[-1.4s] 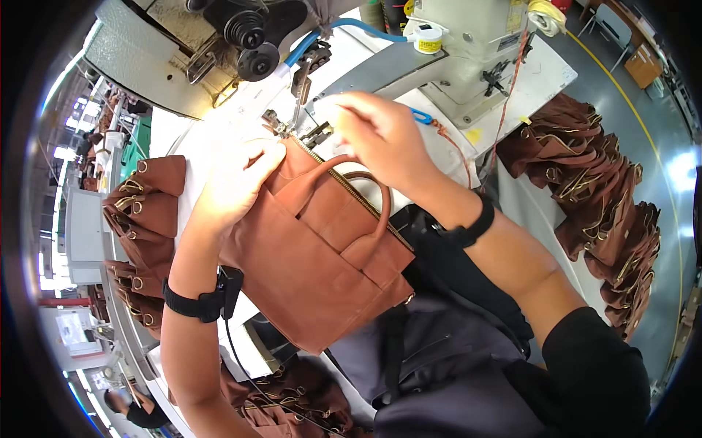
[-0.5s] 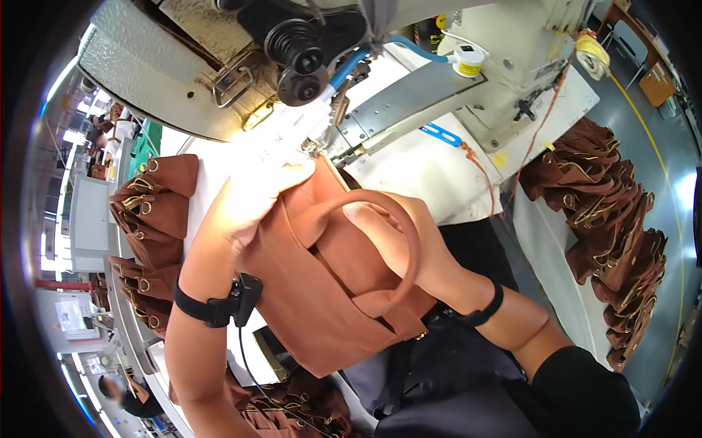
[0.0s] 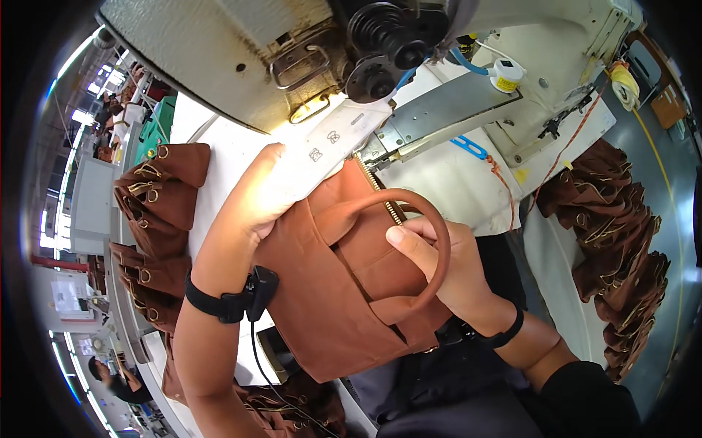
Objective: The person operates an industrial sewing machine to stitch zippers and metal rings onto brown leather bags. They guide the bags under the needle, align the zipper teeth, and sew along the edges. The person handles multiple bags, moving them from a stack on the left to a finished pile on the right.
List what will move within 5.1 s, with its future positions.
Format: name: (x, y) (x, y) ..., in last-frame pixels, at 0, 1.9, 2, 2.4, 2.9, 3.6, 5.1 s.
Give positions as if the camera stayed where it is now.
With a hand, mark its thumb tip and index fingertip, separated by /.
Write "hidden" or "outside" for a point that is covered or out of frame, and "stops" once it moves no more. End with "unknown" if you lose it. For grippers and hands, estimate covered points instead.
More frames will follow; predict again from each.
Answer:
brown leather handbag with zipper: (342, 279) (351, 272) (351, 272) (350, 262) (351, 271) (350, 261) (342, 243)
left hand: (328, 162)/(335, 149) (355, 323)/(355, 315) (361, 324)/(361, 316) (407, 323)/(407, 313) (406, 309)/(410, 305) (400, 313)/(412, 322) (429, 338)/(366, 269)

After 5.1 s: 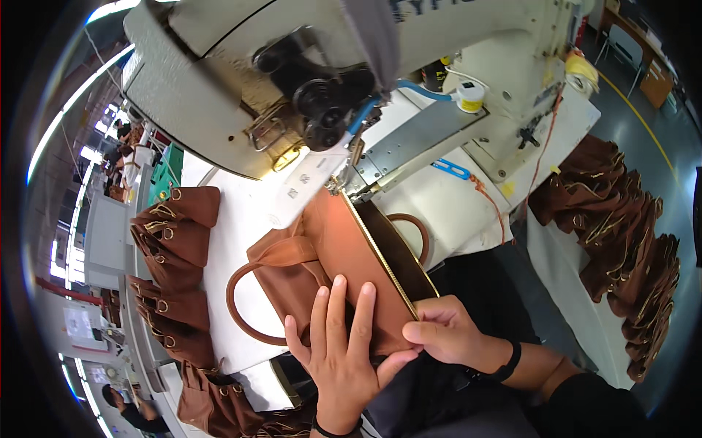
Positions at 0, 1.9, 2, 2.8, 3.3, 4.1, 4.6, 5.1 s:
brown leather handbag with zipper: (335, 268) (322, 247) (320, 247) (303, 241) (282, 232) (274, 217) (271, 233) (266, 226)
left hand: (421, 350)/(359, 290) (400, 296)/(347, 239) (399, 294)/(348, 238) (383, 267)/(354, 224) (355, 234)/(334, 204) (334, 229)/(332, 212) (337, 229)/(338, 216) (334, 218)/(334, 205)
right hand: (406, 325)/(413, 343) (380, 275)/(394, 297) (380, 272)/(393, 295) (368, 247)/(380, 271) (347, 212)/(358, 236) (354, 198)/(352, 218) (350, 209)/(350, 222) (348, 202)/(345, 213)

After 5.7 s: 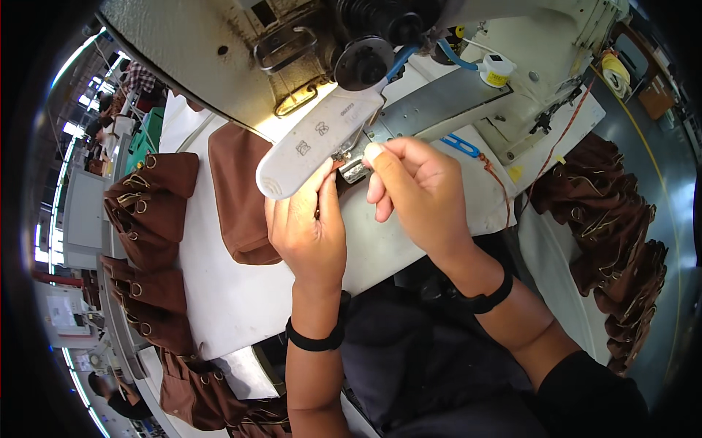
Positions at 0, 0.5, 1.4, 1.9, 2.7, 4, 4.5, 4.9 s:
brown leather handbag with zipper: (248, 195) (243, 202) (264, 195) (268, 184) (329, 276) (305, 256) stops
left hand: (325, 176)/(324, 163) (321, 176)/(324, 165) (319, 167)/(318, 156) (323, 223)/(314, 168) (314, 163)/(321, 167) (330, 152)/(333, 159) (324, 163)/(338, 158) (321, 161)/(334, 139)
right hand: (368, 156)/(360, 162) (349, 141)/(345, 155) (405, 150)/(390, 139) (388, 216)/(376, 192) (351, 193)/(344, 196) unknown

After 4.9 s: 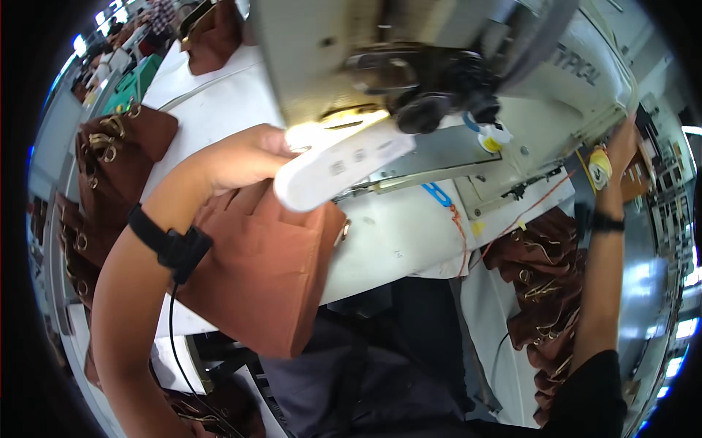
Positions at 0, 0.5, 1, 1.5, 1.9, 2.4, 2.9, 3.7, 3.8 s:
brown leather handbag with zipper: (267, 263) (267, 260) (310, 292) (317, 295) (317, 291) stops
left hand: (313, 171)/(328, 153) (303, 163)/(305, 137) (306, 171)/(313, 174) (297, 174)/(300, 158) (295, 171)/(306, 169) (291, 174)/(300, 167) (302, 171)/(311, 154) stops
right hand: (629, 104)/(620, 102) (638, 83)/(628, 80) unknown

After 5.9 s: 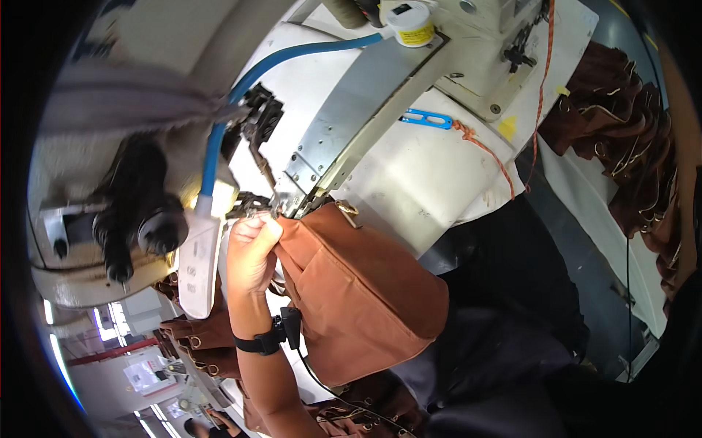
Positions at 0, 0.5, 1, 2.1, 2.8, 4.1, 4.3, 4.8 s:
brown leather handbag with zipper: (356, 290) (357, 293) (356, 290) (358, 313) (351, 302) (334, 301) (336, 294) (351, 285)
left hand: (268, 227)/(275, 222) (270, 225)/(277, 223) (282, 207)/(288, 213) (292, 238)/(300, 209) (298, 229)/(312, 212) (300, 220)/(284, 194) (299, 217)/(284, 191) (291, 216)/(277, 214)

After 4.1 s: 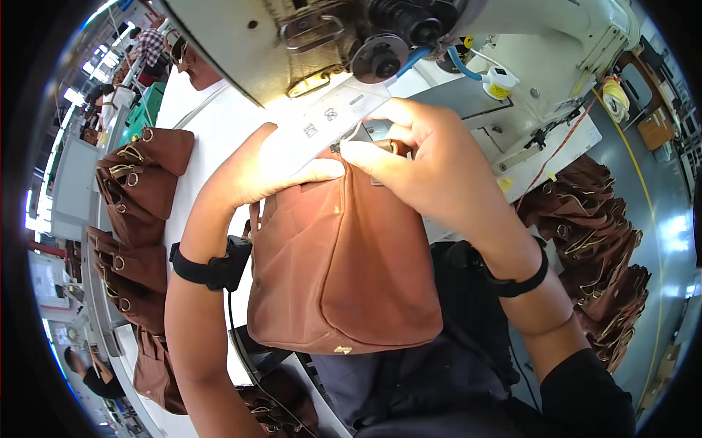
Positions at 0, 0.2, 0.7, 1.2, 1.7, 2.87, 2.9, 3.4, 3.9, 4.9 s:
brown leather handbag with zipper: (342, 257) (342, 253) (349, 254) (353, 252) (354, 249) (350, 250) (348, 252) (293, 246) (277, 204) (278, 202)
left hand: (343, 170)/(329, 145) (339, 168)/(329, 142) (314, 169)/(299, 162) (319, 167)/(301, 171) (329, 165)/(302, 168) (324, 167)/(302, 165) (320, 166)/(299, 164) (291, 153)/(279, 128) (323, 240)/(308, 171) (326, 217)/(321, 162)
right hand: (357, 151)/(358, 150) (369, 152)/(382, 134) (358, 150)/(385, 147) (359, 146)/(381, 143) (359, 145)/(381, 145) (354, 153)/(381, 143) (354, 154)/(381, 144) (355, 177)/(367, 176) (351, 189)/(345, 208) (356, 190)/(338, 188)

